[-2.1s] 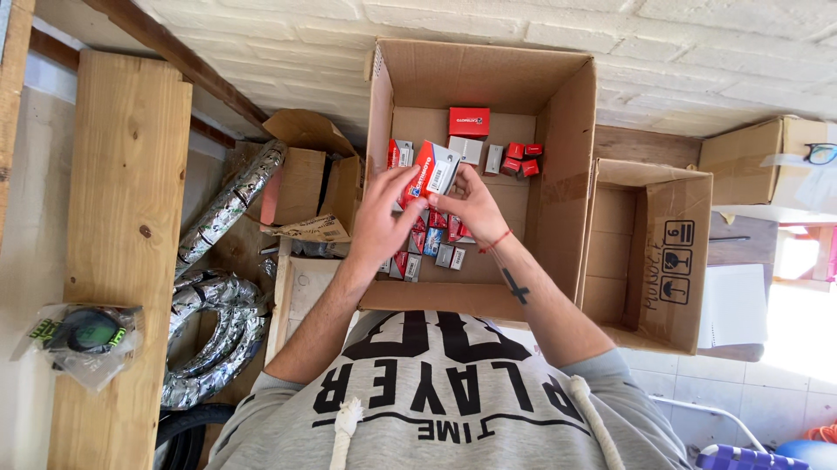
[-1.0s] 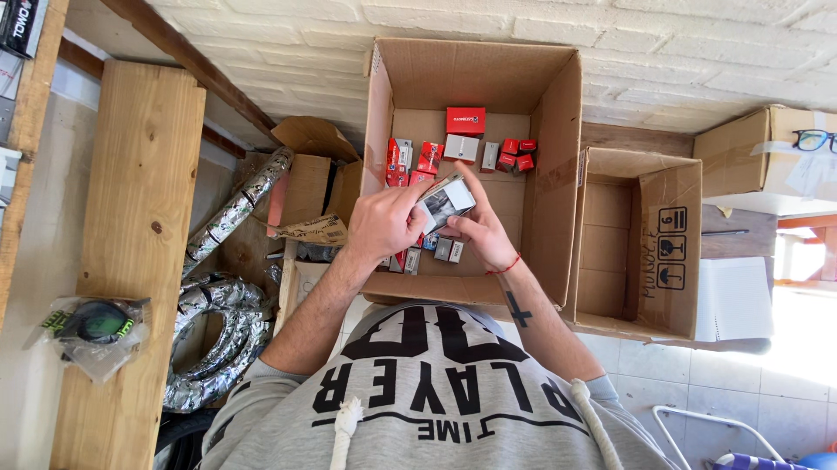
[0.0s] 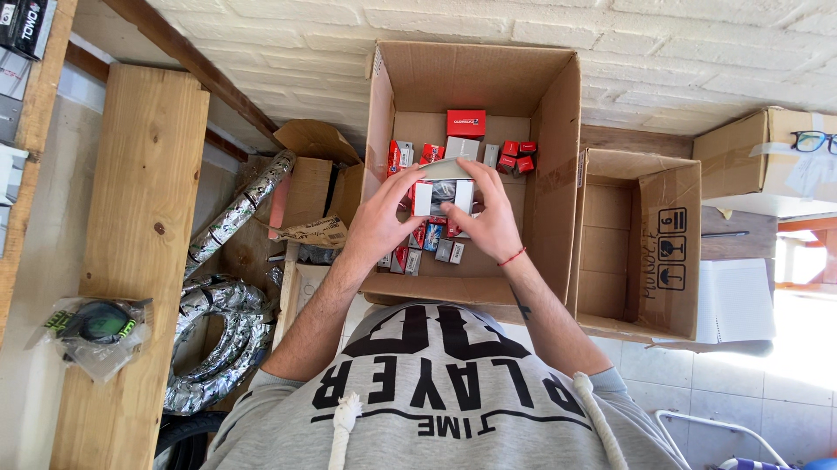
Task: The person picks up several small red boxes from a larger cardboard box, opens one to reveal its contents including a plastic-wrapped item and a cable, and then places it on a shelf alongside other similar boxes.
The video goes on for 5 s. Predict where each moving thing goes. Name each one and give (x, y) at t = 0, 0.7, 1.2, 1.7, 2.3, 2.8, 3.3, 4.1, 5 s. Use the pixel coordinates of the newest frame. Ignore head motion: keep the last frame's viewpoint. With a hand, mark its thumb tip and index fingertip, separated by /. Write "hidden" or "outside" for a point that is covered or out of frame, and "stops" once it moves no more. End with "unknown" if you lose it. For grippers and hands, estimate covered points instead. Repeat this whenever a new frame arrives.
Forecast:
small red, white and grey box: (443, 195) (440, 200) (450, 204) (443, 208) (444, 203) (427, 213) (374, 254) (269, 351) (211, 401)
plastic-wrapped part: (443, 197) (439, 205) (443, 210) (434, 217) (412, 201) (391, 212) (362, 271) (271, 358) (217, 405)
left hand: (427, 217)/(424, 171) (399, 196)/(412, 171) (420, 208)/(429, 194) (412, 210)/(414, 209) (413, 216)/(406, 195) (396, 235)/(387, 211) (351, 272)/(354, 256) (229, 388)/(227, 374) (205, 424)/(180, 406)
right hand: (443, 207)/(461, 158) (465, 219)/(464, 182) (469, 224)/(468, 187) (457, 231)/(453, 194) (457, 222)/(455, 187) (441, 233)/(437, 200) (393, 272)/(384, 231) (300, 357)/(276, 328) (220, 393)/(200, 376)

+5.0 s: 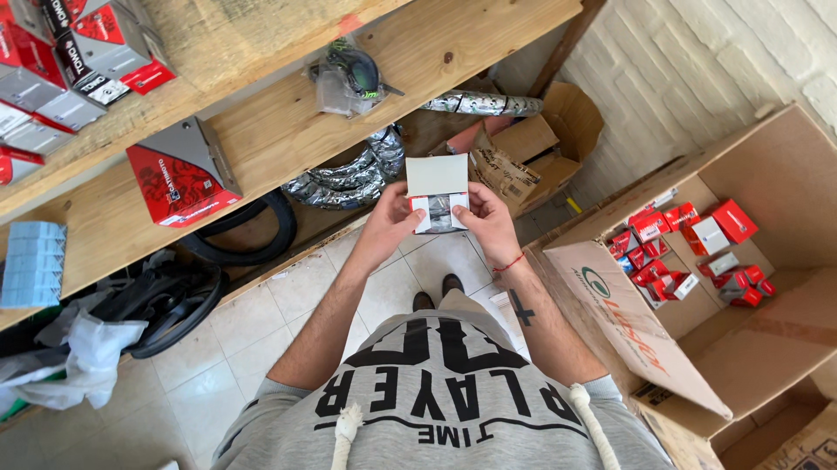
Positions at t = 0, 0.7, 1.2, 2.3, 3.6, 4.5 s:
small red, white and grey box: (439, 206) (415, 171) (417, 151) (350, 92) outside outside
left hand: (427, 215)/(418, 187) (410, 184)/(412, 163) (412, 165)/(419, 144) (343, 114)/(348, 95) outside outside
right hand: (450, 208)/(452, 184) (448, 161)/(432, 138) (437, 165)/(431, 121) (360, 133)/(378, 83) (490, 202)/(488, 208) (487, 188)/(487, 192)

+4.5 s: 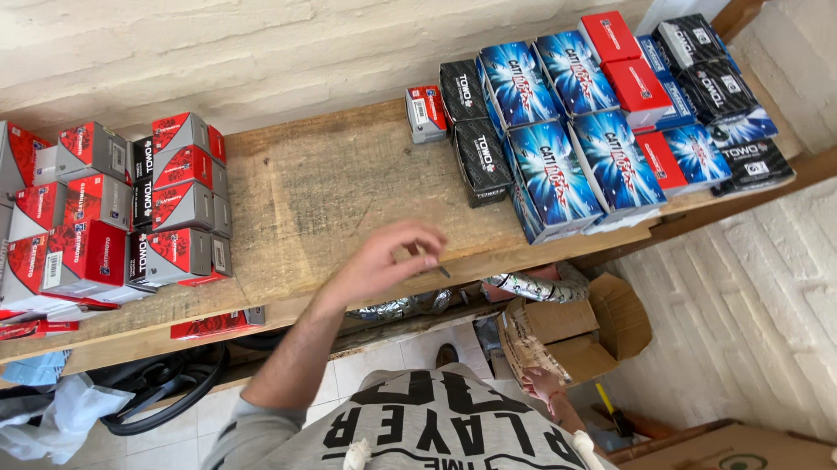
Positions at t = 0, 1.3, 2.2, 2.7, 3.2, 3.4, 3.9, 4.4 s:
left hand: (434, 258)/(444, 252) outside outside outside outside outside outside outside
right hand: (521, 367)/(519, 368) outside outside outside outside outside outside outside

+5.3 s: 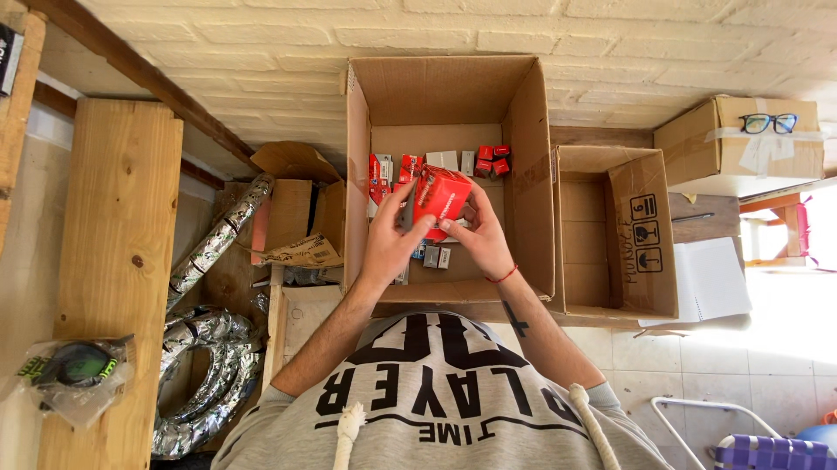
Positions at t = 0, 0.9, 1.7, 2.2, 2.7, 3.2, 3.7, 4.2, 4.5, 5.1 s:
red and grey Catimoto box: (442, 197) (447, 206) (440, 215) (431, 213) (431, 205) (432, 202) (432, 195) (432, 196) (428, 196) (452, 195)
coiled black cable: hidden hidden (442, 216) (429, 212) (439, 209) (430, 205) (430, 203) (428, 203) (423, 203) (390, 177)
left hand: (434, 220)/(414, 182) (407, 231)/(403, 201) (429, 254)/(418, 191) (411, 243)/(416, 196) (413, 227)/(409, 170) (389, 197)/(404, 170) (419, 214)/(418, 206) (417, 219)/(415, 203) (408, 211)/(411, 202) (383, 188)/(389, 182)
right hand: (438, 223)/(459, 174) (453, 220)/(483, 214) (449, 233)/(479, 161) (440, 232)/(453, 172) (467, 206)/(449, 178) (466, 208)/(453, 185) (442, 209)/(452, 177) (441, 209)/(447, 182) (436, 214)/(445, 178) (464, 199)/(469, 180)

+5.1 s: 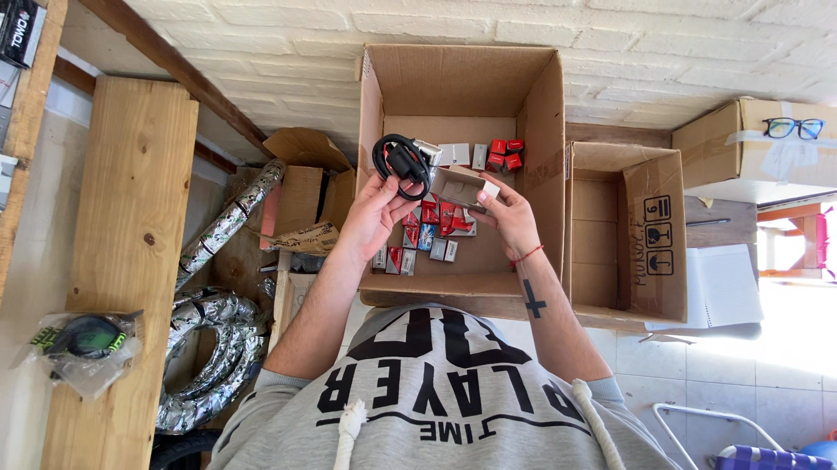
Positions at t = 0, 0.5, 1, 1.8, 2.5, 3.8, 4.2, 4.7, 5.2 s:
red and grey Catimoto box: (464, 188) (452, 196) (447, 196) (437, 198) (441, 185) (431, 190) (441, 210) (452, 223) (453, 239)
coiled black cable: (403, 166) (427, 193) (441, 201) (434, 205) (435, 189) (430, 194) hidden hidden hidden
left hand: (395, 177)/(401, 171) (416, 191)/(417, 180) (428, 200)/(430, 188) (425, 207)/(429, 195) (412, 178)/(406, 167) (419, 197)/(416, 175) (424, 204)/(434, 189) (439, 231)/(443, 206) (428, 243)/(432, 217)
right hand: (476, 192)/(482, 174) (460, 204)/(466, 179) (449, 211)/(453, 180) (439, 218)/(447, 179) (449, 202)/(451, 169) (450, 214)/(450, 187) (461, 210)/(474, 174) (428, 258)/(476, 181) (448, 272)/(465, 200)

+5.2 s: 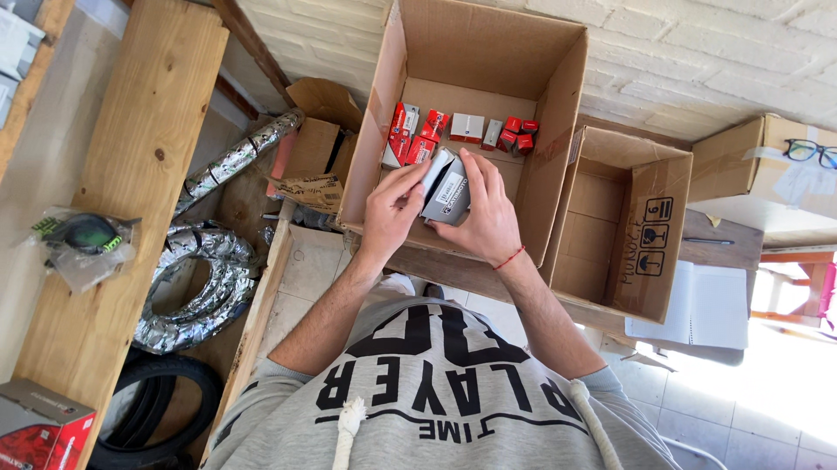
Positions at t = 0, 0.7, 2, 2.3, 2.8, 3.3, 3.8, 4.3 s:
red and grey Catimoto box: (445, 188) (432, 201) (290, 192) (187, 184) (73, 113) outside outside outside
left hand: (419, 187)/(427, 160) (424, 184)/(420, 176) (281, 221)/(228, 165) (192, 215)/(137, 161) (197, 266)/(210, 267) (229, 337)/(241, 339) (234, 286)/(246, 283) (246, 273)/(257, 270)
right hand: (435, 224)/(463, 151) (429, 233)/(442, 164) (312, 216)/(337, 192) (220, 213)/(240, 182) (102, 145)/(121, 103) outside outside outside

